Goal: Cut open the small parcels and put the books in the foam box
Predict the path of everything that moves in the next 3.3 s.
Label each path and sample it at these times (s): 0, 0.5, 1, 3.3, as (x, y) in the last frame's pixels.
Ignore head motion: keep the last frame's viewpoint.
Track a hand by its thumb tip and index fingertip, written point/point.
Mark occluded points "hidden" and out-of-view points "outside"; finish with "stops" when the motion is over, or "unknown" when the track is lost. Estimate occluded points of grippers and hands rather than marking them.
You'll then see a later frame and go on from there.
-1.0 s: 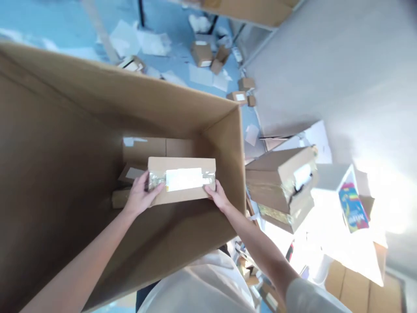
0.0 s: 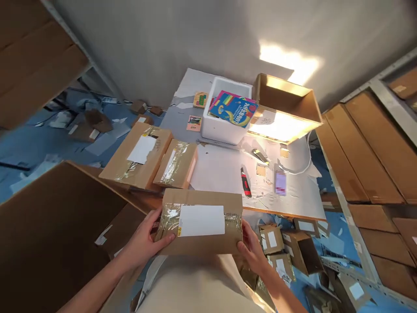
small taped cardboard parcel with white label: (201, 223) (229, 190) (224, 172) (221, 172)
left hand: (171, 235)/(167, 205) (209, 195)/(207, 174) (208, 175)/(205, 161) (205, 188)/(199, 176)
right hand: (240, 244)/(236, 218) (256, 208)/(255, 195) unknown

